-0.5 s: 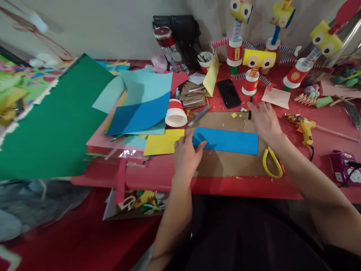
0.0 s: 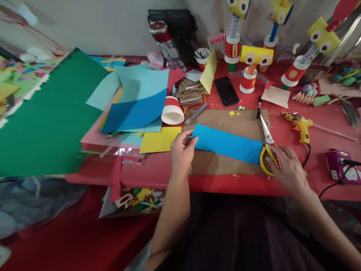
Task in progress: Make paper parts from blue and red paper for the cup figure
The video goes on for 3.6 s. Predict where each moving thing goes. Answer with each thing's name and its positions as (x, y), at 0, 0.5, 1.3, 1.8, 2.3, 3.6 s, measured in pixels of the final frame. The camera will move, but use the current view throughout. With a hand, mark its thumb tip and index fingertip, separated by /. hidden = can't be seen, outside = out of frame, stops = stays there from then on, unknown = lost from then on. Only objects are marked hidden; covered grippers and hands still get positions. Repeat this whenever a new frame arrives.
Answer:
blue paper strip: (227, 144) (228, 138) (219, 106) (198, 88) (189, 79) (201, 85)
scissors with yellow and red handles: (269, 145) (269, 145) (269, 146) (253, 124) hidden (238, 140)
left hand: (198, 137)/(195, 131) (194, 120)/(196, 114) (219, 121)/(215, 113) (206, 110)/(197, 101) (202, 103)/(184, 82) (207, 107)/(198, 97)
right hand: (267, 156)/(265, 146) (253, 143)/(248, 149) (271, 156)/(272, 146) (247, 135)/(253, 133) unknown

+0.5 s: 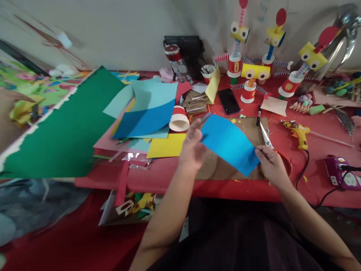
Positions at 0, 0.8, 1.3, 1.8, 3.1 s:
blue paper strip: (230, 144) (222, 115) (204, 99) (196, 92) (206, 97)
scissors with yellow and red handles: (269, 148) (269, 151) (253, 129) hidden (240, 144)
left hand: (201, 127)/(202, 122) (222, 128)/(218, 121) (210, 118)/(202, 110) (207, 112)/(192, 94) (211, 115)/(203, 107)
right hand: (254, 148)/(249, 154) (271, 162)/(273, 151) (248, 140)/(253, 138) unknown

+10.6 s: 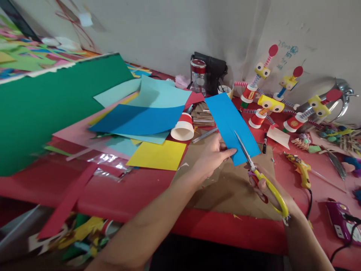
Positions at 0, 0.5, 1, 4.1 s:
blue paper strip: (232, 127) (232, 127) (232, 130) (240, 143)

